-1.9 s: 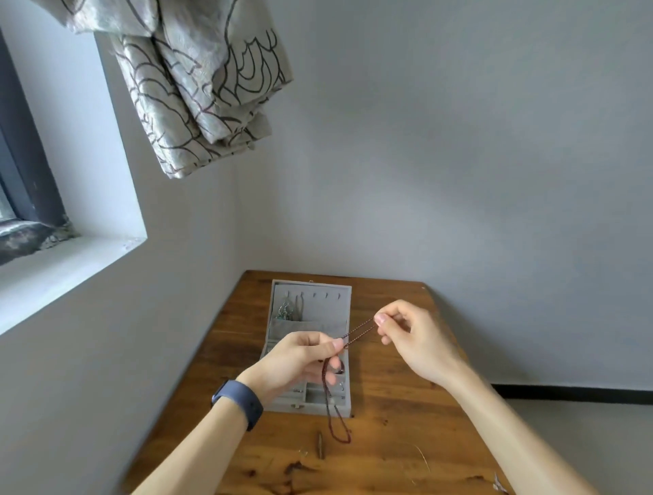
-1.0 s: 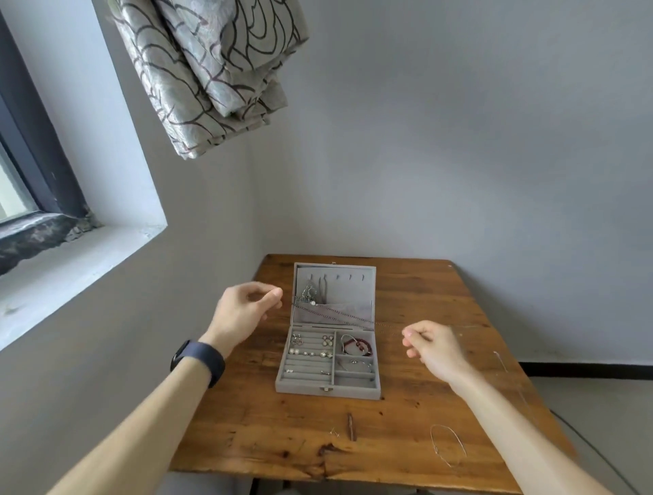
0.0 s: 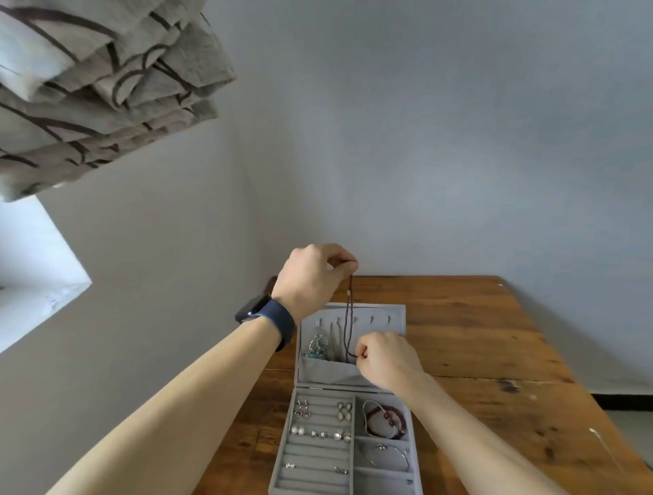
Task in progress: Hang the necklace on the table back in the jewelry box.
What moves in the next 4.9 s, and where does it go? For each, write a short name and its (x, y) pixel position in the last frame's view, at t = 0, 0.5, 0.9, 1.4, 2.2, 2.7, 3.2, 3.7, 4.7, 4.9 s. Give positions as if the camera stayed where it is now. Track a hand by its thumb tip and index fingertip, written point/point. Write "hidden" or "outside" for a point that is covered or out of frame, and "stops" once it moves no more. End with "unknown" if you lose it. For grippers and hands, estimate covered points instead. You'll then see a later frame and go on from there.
dark red beaded necklace: (349, 322) (363, 333) (361, 342) (350, 344) stops
left hand: (351, 260)/(354, 263) (364, 287)/(365, 289) (360, 303)/(361, 306) (341, 321)/(339, 321) (342, 313)/(338, 307) (340, 327)/(345, 325) (349, 331)/(340, 310) (327, 327)/(327, 295) outside outside
right hand: (363, 353)/(356, 351) (369, 365)/(373, 378) (362, 326)/(361, 317) (359, 340)/(357, 342) (362, 327)/(357, 323) (371, 366)/(373, 356) (368, 375)/(368, 362) (383, 375)/(374, 356) outside outside

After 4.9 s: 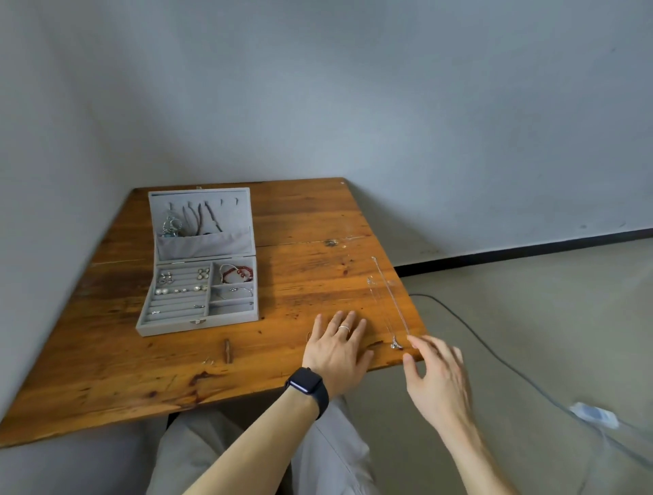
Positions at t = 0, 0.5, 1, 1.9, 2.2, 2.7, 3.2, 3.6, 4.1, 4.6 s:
silver necklace with fishtail pendant: (383, 313) (383, 313) (384, 330) (366, 287) (302, 273) (250, 300) (263, 294) (253, 271) (237, 230) (225, 209)
left hand: (371, 345)/(362, 313) (369, 348)/(360, 315) (372, 345)/(368, 315) (338, 301)/(348, 307) (241, 272)/(239, 287) (184, 295)/(174, 300) (190, 276)/(200, 258) (180, 240)/(192, 237) (179, 202)/(184, 201) (171, 161)/(181, 163)
right hand: (408, 361)/(411, 342) (387, 374)/(393, 348) (399, 369)/(395, 360) (399, 256)/(394, 253) (338, 278)/(333, 272) (277, 310)/(267, 309) (285, 317)/(282, 306) (278, 289)/(272, 278) (257, 225)/(253, 224) (238, 212)/(234, 213)

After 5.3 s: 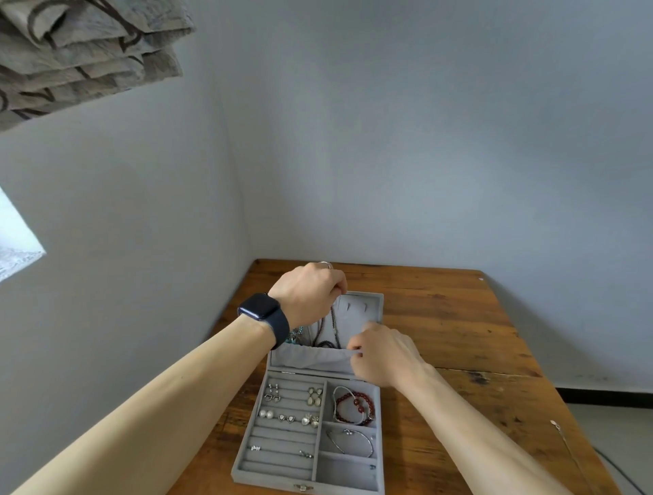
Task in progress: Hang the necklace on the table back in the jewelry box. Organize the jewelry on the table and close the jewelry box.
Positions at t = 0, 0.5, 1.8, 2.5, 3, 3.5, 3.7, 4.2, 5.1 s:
left hand: (336, 280)/(342, 283) (344, 295)/(349, 301) (337, 302)/(332, 301) (337, 314)/(330, 303) (343, 324)/(333, 292) (342, 319)/(339, 281) (342, 318)/(340, 281) (339, 328)/(344, 290) outside
right hand: (365, 353)/(371, 364) (352, 322)/(356, 314) (360, 310)/(361, 308) (369, 332)/(366, 324) (359, 341)/(366, 308) (356, 336)/(358, 329) (356, 336)/(358, 330) (382, 342)/(376, 324) outside

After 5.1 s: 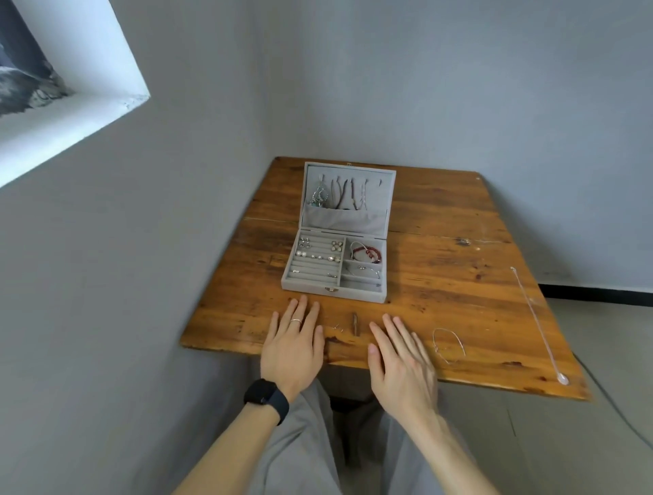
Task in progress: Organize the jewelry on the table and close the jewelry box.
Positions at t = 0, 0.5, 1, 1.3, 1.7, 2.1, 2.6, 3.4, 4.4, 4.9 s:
tiny silver earring: (335, 328) (335, 328) (323, 321) (310, 316) (311, 318) (326, 309) (457, 245) (490, 220) stops
tiny silver earring: (341, 330) (341, 330) (341, 330) (341, 330) (340, 328) (368, 320) (503, 268) (493, 218) stops
left hand: (319, 324)/(313, 302) (334, 327)/(332, 317) (319, 319)/(320, 316) (306, 316)/(309, 316) (306, 317)/(308, 317) (325, 309)/(326, 309) (461, 242)/(452, 247) (491, 215)/(486, 219) (476, 249)/(473, 237) (450, 328)/(447, 302)
right hand: (375, 346)/(376, 326) (377, 347)/(377, 325) (376, 346)/(375, 325) (364, 342)/(364, 329) (341, 331)/(344, 325) (370, 325)/(369, 323) (506, 269)/(501, 267) (493, 219)/(492, 219) (514, 246)/(508, 238) (551, 393)/(561, 376)

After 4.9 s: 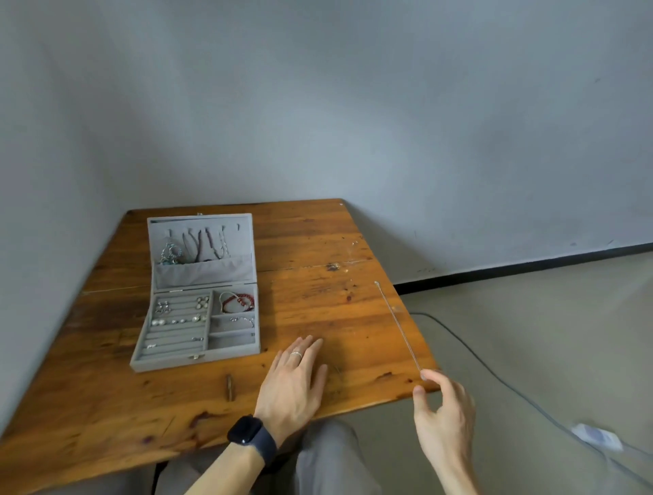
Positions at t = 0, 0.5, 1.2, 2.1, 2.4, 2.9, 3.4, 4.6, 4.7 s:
silver necklace with round pendant: (400, 329) (399, 327) (403, 350) (414, 402) (412, 405) (413, 412) (414, 411) (356, 380) (351, 368)
left hand: (323, 363)/(319, 335) (320, 378)/(311, 347) (316, 370)/(312, 351) (433, 455)/(425, 460) (419, 449)/(420, 452) (424, 447)/(416, 460) (425, 445)/(426, 463) (303, 333)/(312, 343) (298, 322)/(308, 330)
right hand: (417, 394)/(420, 376) (420, 373)/(425, 370) (417, 401)/(418, 399) (425, 470)/(427, 471) (423, 472)/(424, 475) (434, 476)/(435, 480) (441, 472)/(440, 475) (416, 420)/(413, 417) (410, 407)/(405, 405)

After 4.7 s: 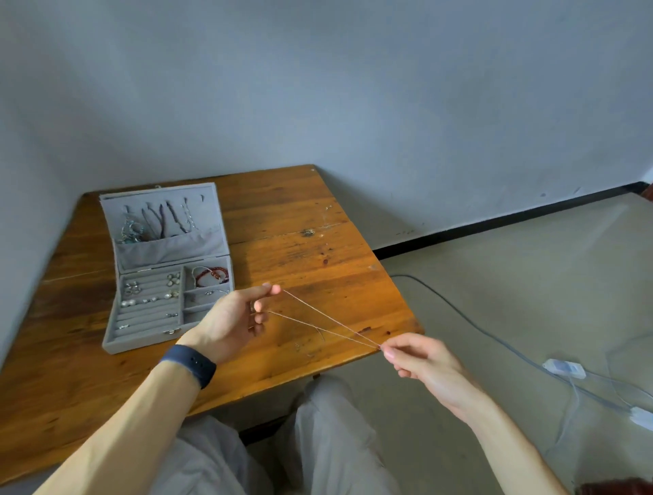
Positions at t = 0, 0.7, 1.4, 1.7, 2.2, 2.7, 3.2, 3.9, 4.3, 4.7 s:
silver necklace with round pendant: (329, 324) (326, 248) (305, 217) (302, 216) stops
left hand: (271, 285)/(282, 292) (271, 232)/(276, 247) (262, 214)/(262, 221) (260, 215)/(262, 218) (255, 216)/(258, 218) (277, 228)/(272, 215) (279, 329)/(281, 302) (279, 356)/(277, 323) stops
right hand: (386, 352)/(381, 351) (380, 259)/(376, 253) (344, 208)/(343, 209) (341, 206)/(340, 207) (342, 204)/(341, 203) (341, 229)/(337, 221) (325, 337)/(317, 326) (297, 369)/(299, 346) (307, 374)/(304, 367) (307, 370)/(308, 370)

